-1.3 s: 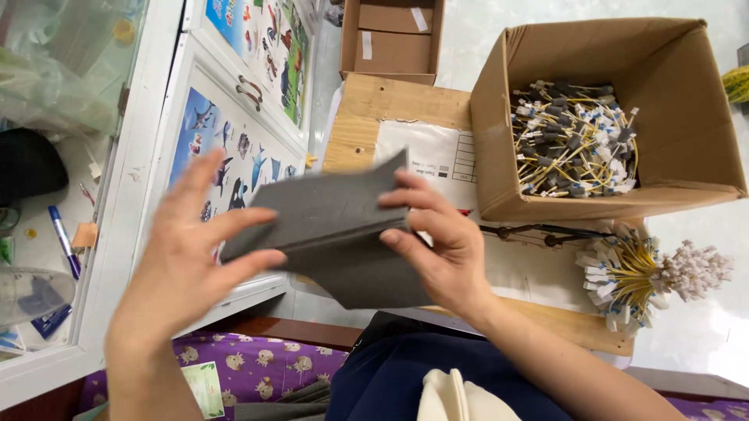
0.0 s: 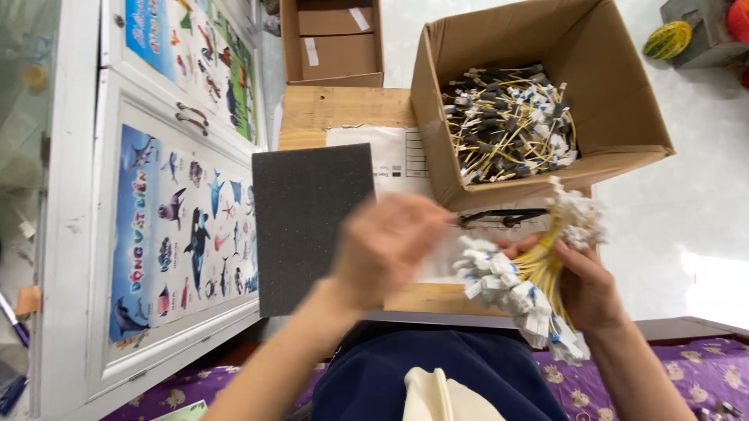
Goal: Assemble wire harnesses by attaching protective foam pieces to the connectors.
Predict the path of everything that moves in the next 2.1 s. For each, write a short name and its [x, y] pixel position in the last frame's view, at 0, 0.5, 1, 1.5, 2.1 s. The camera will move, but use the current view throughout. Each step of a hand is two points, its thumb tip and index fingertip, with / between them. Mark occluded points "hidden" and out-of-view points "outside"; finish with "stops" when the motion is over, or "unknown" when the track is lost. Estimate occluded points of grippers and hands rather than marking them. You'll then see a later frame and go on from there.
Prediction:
bundle of yellow wires with white connectors: [538, 269] [486, 301] [477, 307] [489, 307] [501, 320]
left hand: [435, 230]/[443, 220] [463, 283]/[461, 281] [457, 288]/[460, 278] [456, 300]/[449, 294] [431, 247]/[422, 234]
right hand: [557, 245]/[525, 243] [501, 265]/[480, 274] [476, 299]/[460, 289] [474, 290]/[461, 281] [473, 313]/[463, 274]

